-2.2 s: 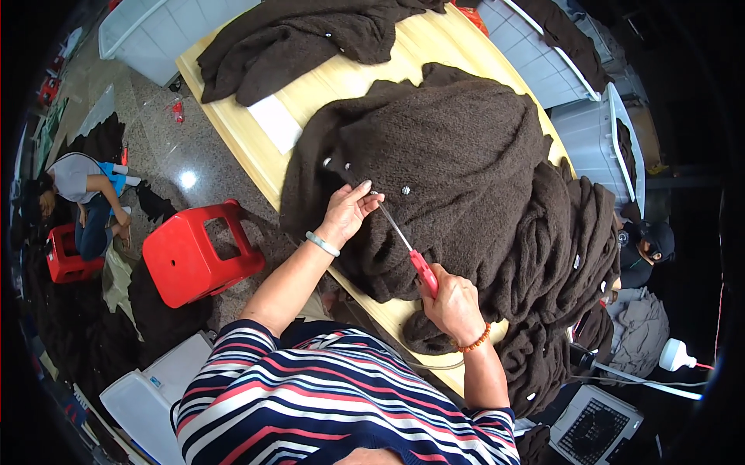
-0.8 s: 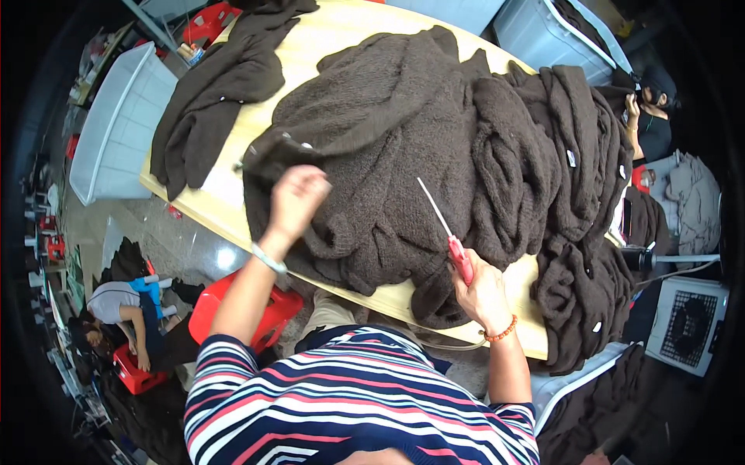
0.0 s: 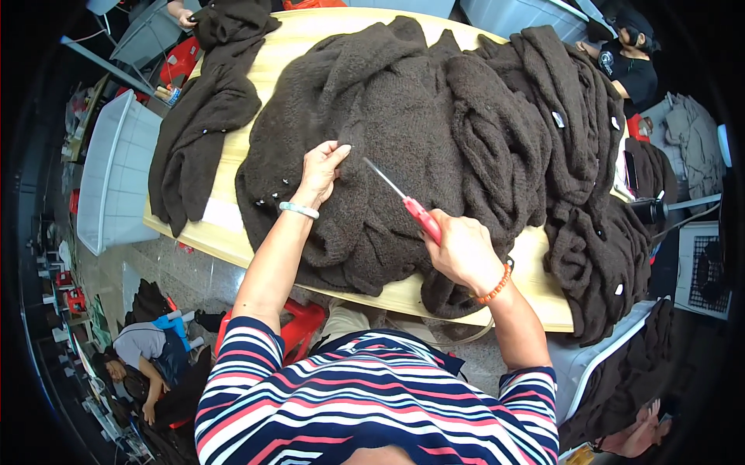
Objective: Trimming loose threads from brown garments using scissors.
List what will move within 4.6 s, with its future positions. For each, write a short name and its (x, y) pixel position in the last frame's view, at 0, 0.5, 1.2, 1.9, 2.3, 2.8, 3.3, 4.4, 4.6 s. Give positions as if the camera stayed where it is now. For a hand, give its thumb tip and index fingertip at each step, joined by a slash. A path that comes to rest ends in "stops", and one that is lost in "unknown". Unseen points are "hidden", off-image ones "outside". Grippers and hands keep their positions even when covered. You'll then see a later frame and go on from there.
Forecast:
red-handled thread trimming tool: (409, 202) (390, 200) (383, 256) (402, 255) (385, 251) (375, 284) (370, 251) (606, 276) (625, 277)
brown knit cardigan: (349, 151) (349, 153) (342, 161) (338, 167) (340, 162) (328, 165) (354, 153) (665, 229) (641, 250)
left hand: (346, 148)/(346, 144) (343, 153)/(345, 147) (342, 199)/(343, 198) (349, 194)/(330, 171) (332, 200)/(329, 201) (308, 238)/(303, 235) (257, 189)/(249, 170) (596, 312)/(608, 307) (528, 261)/(544, 232)
right hand: (428, 232)/(433, 226) (412, 226)/(419, 221) (410, 276)/(413, 268) (422, 277)/(420, 264) (414, 271)/(419, 264) (402, 300)/(400, 288) (393, 273)/(392, 258) (669, 276)/(671, 280) (616, 288)/(621, 286)

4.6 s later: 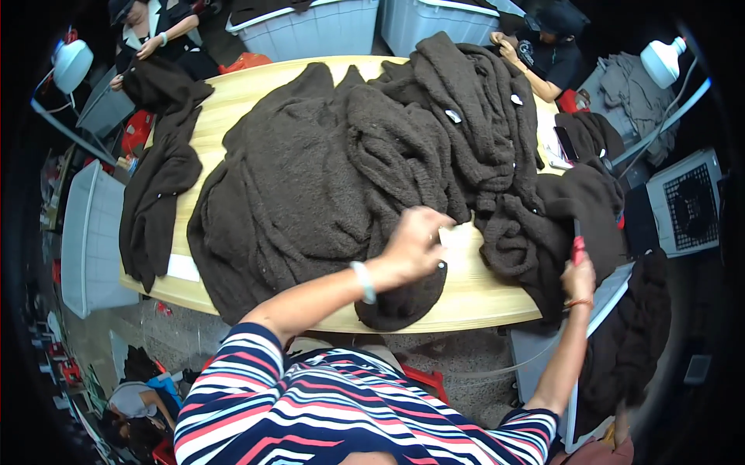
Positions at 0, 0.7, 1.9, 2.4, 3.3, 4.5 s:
red-handled thread trimming tool: (579, 244) (480, 242) (403, 250) (389, 251) (394, 267) (375, 254)
brown knit cardigan: (588, 212) (543, 211) stops
brown knit cardigan: (399, 163) (335, 187) (356, 192) (377, 190) (375, 194) (373, 182)
left hand: (445, 255)/(451, 223) (243, 247)/(252, 239) (316, 167)/(328, 167) (363, 229)/(345, 201) (344, 202)/(339, 190) (341, 192)/(341, 186)
right hand: (570, 259)/(577, 255) (478, 262)/(480, 253) (408, 276)/(405, 247) (402, 276)/(403, 263) (402, 296)/(403, 277) (385, 281)/(391, 269)

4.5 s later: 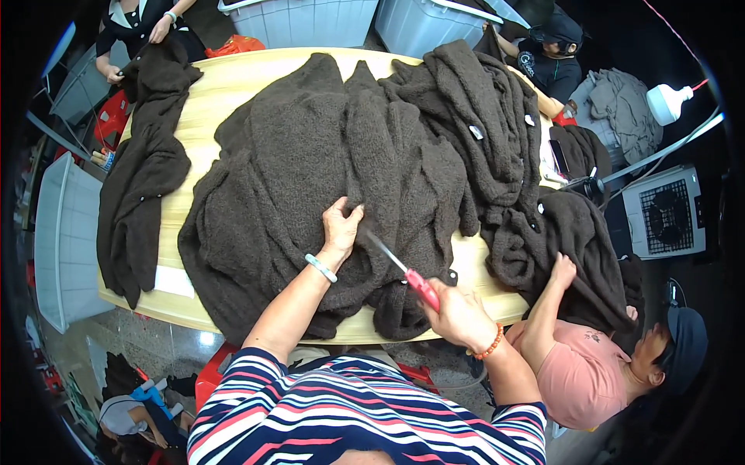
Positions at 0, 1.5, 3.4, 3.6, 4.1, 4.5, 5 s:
red-handled thread trimming tool: (411, 276) (430, 247) (411, 240) (399, 226) (359, 191) (350, 171) (420, 251)
brown knit cardigan: (390, 192) (376, 199) (369, 199) (364, 192) (352, 170) (360, 169) (358, 178)
left hand: (360, 204)/(359, 196) (324, 170)/(328, 156) (310, 153)/(309, 146) (302, 151)/(300, 147) (274, 125)/(279, 123) (269, 119)/(286, 122) (324, 173)/(331, 168)
right hand: (423, 302)/(427, 290) (439, 282)/(437, 259) (426, 268)/(424, 254) (411, 257)/(414, 243) (375, 222)/(383, 213) (364, 200)/(370, 192) (428, 277)/(431, 263)

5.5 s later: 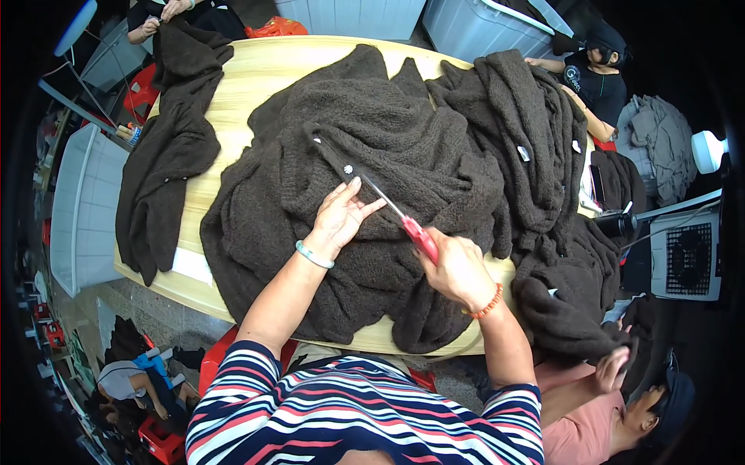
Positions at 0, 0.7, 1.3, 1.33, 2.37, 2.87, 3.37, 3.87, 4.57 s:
red-handled thread trimming tool: (407, 222) (429, 261) (374, 194) (370, 190) (454, 274) (434, 247) (413, 235) (410, 299) (358, 326)
brown knit cardigan: (396, 192) (394, 184) (391, 178) (391, 178) (363, 147) (216, 179) (127, 212) (152, 223) (152, 223)
brown knit cardigan: (262, 238) (262, 238) (262, 238) (262, 238) (262, 238) (262, 238) (262, 238) (262, 238) (255, 269)
left hand: (353, 183)/(355, 179) (346, 178)/(354, 173) (351, 176)/(353, 172) (351, 177)/(352, 172) (212, 155)/(204, 146) unknown
right hand: (420, 252)/(427, 245) (439, 287)/(440, 275) (394, 227)/(402, 219) (392, 225)/(400, 217) (457, 300)/(460, 290) (437, 272)/(435, 262) (410, 262)/(412, 251) (416, 321)/(413, 307) (381, 348)/(383, 338)

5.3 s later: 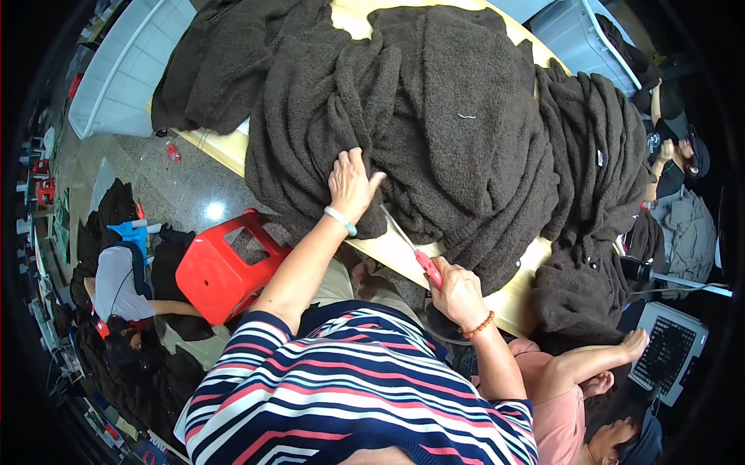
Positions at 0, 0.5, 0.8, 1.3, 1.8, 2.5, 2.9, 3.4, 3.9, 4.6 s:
red-handled thread trimming tool: (419, 255) (392, 209) (377, 198) (370, 196) (390, 240) (397, 276) (402, 254) (403, 245) (411, 215) (405, 209)
brown knit cardigan: (324, 126) (320, 128) (316, 129) (317, 130) (317, 127) (317, 137) (315, 138) (319, 133) (320, 126) (311, 135)
left hand: (378, 173)/(357, 153) (346, 169)/(347, 167) (344, 172)/(345, 171) (341, 171)/(342, 170) (352, 158)/(351, 159) (354, 205)/(352, 200) (331, 197)/(335, 191) (341, 190)/(336, 183) (304, 180)/(294, 171) (242, 191)/(235, 181)
right hand: (432, 278)/(433, 266) (408, 233)/(411, 228) (395, 218)/(402, 217) (390, 214)/(398, 214) (413, 259)/(417, 255) (418, 292)/(424, 287) (421, 274)/(420, 261) (420, 267)/(419, 254) (425, 237)/(425, 226) (422, 227)/(421, 218)

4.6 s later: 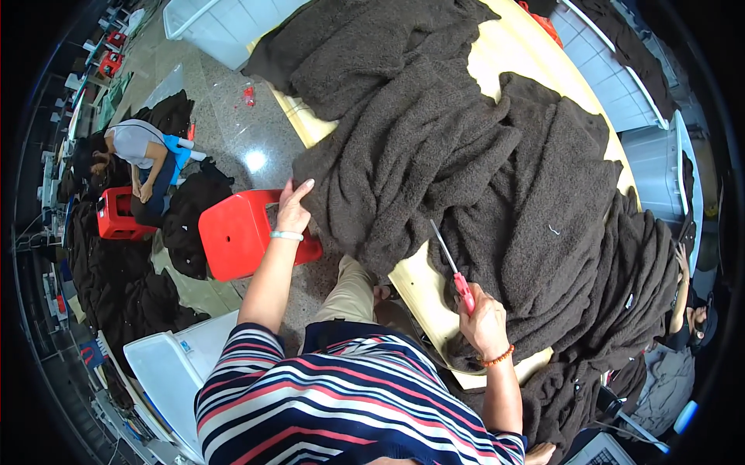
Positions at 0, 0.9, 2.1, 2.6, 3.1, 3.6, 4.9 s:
red-handled thread trimming tool: (459, 279) (447, 295) (442, 265) (436, 265) (421, 222) (427, 236) (422, 252)
brown knit cardigan: (402, 163) (426, 158) (415, 158) stops
left hand: (314, 184)/(309, 167) (410, 235)/(418, 210) (408, 237)/(416, 215) (382, 186)/(381, 166) (389, 192)/(392, 179) (393, 199)/(396, 175) (384, 184)/(385, 172)
right hand: (466, 301)/(468, 293) (455, 316)/(458, 309) (453, 286)/(460, 284) (448, 289)/(452, 279) (431, 249)/(441, 244) (438, 256)/(447, 255) (430, 276)/(438, 273)

